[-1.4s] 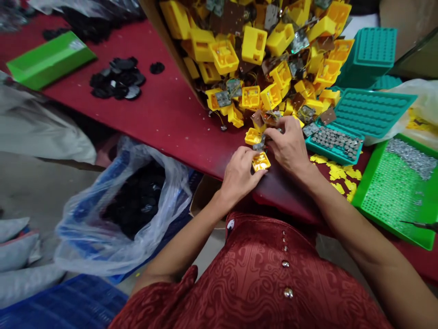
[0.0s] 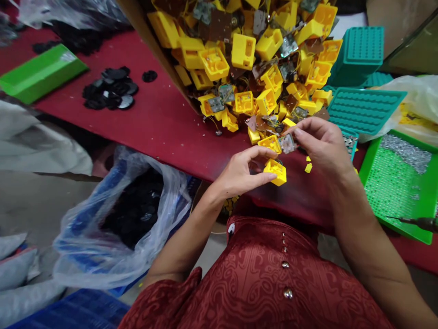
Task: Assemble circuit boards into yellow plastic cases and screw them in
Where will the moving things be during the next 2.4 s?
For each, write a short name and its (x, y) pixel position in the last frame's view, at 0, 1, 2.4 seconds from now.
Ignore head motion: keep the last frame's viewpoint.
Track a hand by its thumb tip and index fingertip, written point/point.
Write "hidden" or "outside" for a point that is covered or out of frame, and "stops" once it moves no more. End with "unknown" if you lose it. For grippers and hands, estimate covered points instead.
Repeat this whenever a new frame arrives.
yellow plastic case: (276, 172) (305, 185) (298, 184)
small wired circuit board: (288, 143) (341, 190) (328, 178)
left hand: (276, 176)/(275, 158) (313, 197)/(317, 169) (300, 168)/(308, 184)
right hand: (288, 131)/(290, 134) (347, 179)/(337, 182) (326, 175)/(324, 168)

